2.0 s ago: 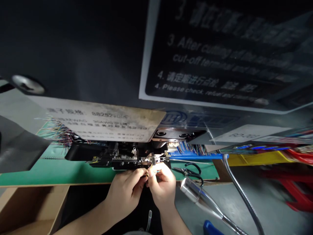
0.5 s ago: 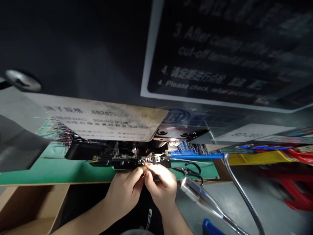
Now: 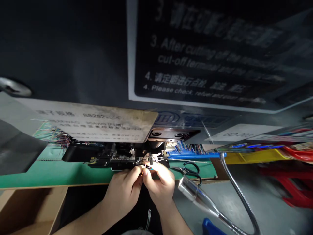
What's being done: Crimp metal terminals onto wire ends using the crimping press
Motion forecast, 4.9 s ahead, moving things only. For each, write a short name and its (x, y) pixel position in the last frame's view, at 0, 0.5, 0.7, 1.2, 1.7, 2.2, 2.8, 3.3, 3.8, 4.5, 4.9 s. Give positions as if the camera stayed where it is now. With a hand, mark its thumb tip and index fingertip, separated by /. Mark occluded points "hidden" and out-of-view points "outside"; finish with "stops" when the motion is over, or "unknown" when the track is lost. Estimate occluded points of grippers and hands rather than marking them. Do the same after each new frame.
left hand: (138, 174)/(144, 176) (139, 174)/(144, 178) (140, 173)/(144, 177) (138, 174)/(145, 175) (139, 175)/(145, 177) (144, 178)/(148, 178) (143, 177)/(148, 175) (140, 175)/(148, 172) stops
right hand: (146, 169)/(143, 165) (145, 169)/(143, 168) (146, 168)/(144, 170) (143, 168)/(142, 166) (143, 169)/(144, 172) (147, 170)/(148, 177) (147, 172)/(149, 177) (146, 170)/(143, 168) (144, 169)/(144, 168) (145, 170)/(143, 167) (145, 168)/(142, 166)

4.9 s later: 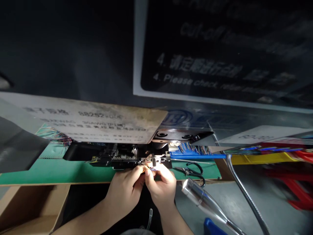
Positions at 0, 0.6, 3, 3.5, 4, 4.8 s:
multicolored wire harness: hidden hidden hidden hidden (78, 170) (108, 197)
left hand: (142, 174)/(149, 173) (141, 174)/(147, 178) (60, 167)/(69, 158) (80, 130)/(80, 125) (67, 178)/(72, 176) (107, 209)/(110, 184)

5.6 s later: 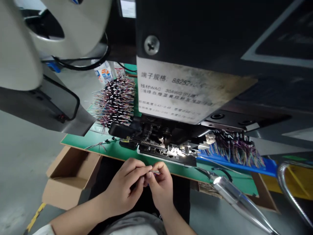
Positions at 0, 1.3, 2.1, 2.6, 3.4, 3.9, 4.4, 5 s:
multicolored wire harness: (151, 172) (173, 180) (174, 167) (173, 166) stops
left hand: (142, 177)/(153, 169) (172, 183)/(174, 188) (174, 171)/(176, 175) (169, 168)/(176, 169) (167, 164)/(175, 165) stops
right hand: (148, 171)/(152, 173) (176, 173)/(182, 181) (179, 162)/(178, 170) (175, 162)/(173, 157) (174, 160)/(169, 157) (172, 160)/(172, 159) (174, 160)/(174, 162) (173, 161)/(171, 157)

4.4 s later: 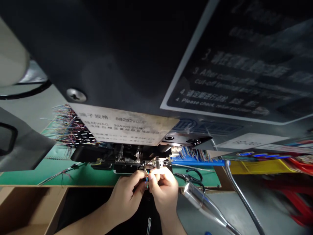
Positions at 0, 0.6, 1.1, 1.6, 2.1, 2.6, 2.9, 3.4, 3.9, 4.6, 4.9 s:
right hand: (150, 173)/(150, 175) (150, 174)/(148, 170) (150, 172)/(148, 172) (150, 174)/(150, 179) (153, 174)/(152, 177) (152, 174)/(149, 170) (152, 172)/(147, 170) (150, 173)/(149, 176) (151, 173)/(153, 179) (151, 173)/(153, 180) (151, 173)/(153, 182)

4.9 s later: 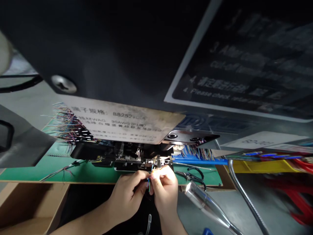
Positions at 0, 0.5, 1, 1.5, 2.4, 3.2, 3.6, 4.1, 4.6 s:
left hand: (146, 182)/(153, 179) (145, 181)/(153, 178) (145, 182)/(152, 181) (144, 177)/(151, 175) (146, 179)/(152, 177) (142, 179)/(150, 177) (144, 178)/(150, 178) (141, 177)/(149, 178) (144, 178)/(151, 178)
right hand: (152, 171)/(154, 180) (151, 171)/(152, 178) (152, 172)/(153, 179) (149, 171)/(148, 168) (151, 170)/(152, 177) (151, 170)/(148, 168) (150, 171)/(147, 168) (150, 170)/(149, 170) (151, 170)/(150, 169)

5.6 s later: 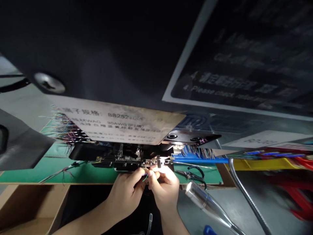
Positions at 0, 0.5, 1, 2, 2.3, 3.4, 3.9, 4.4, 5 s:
right hand: (149, 171)/(149, 170) (149, 169)/(148, 168) (149, 170)/(150, 172) (148, 172)/(151, 173) (151, 171)/(150, 175) (149, 171)/(147, 167) (150, 173)/(151, 167) (151, 170)/(149, 168) (150, 171)/(152, 177)

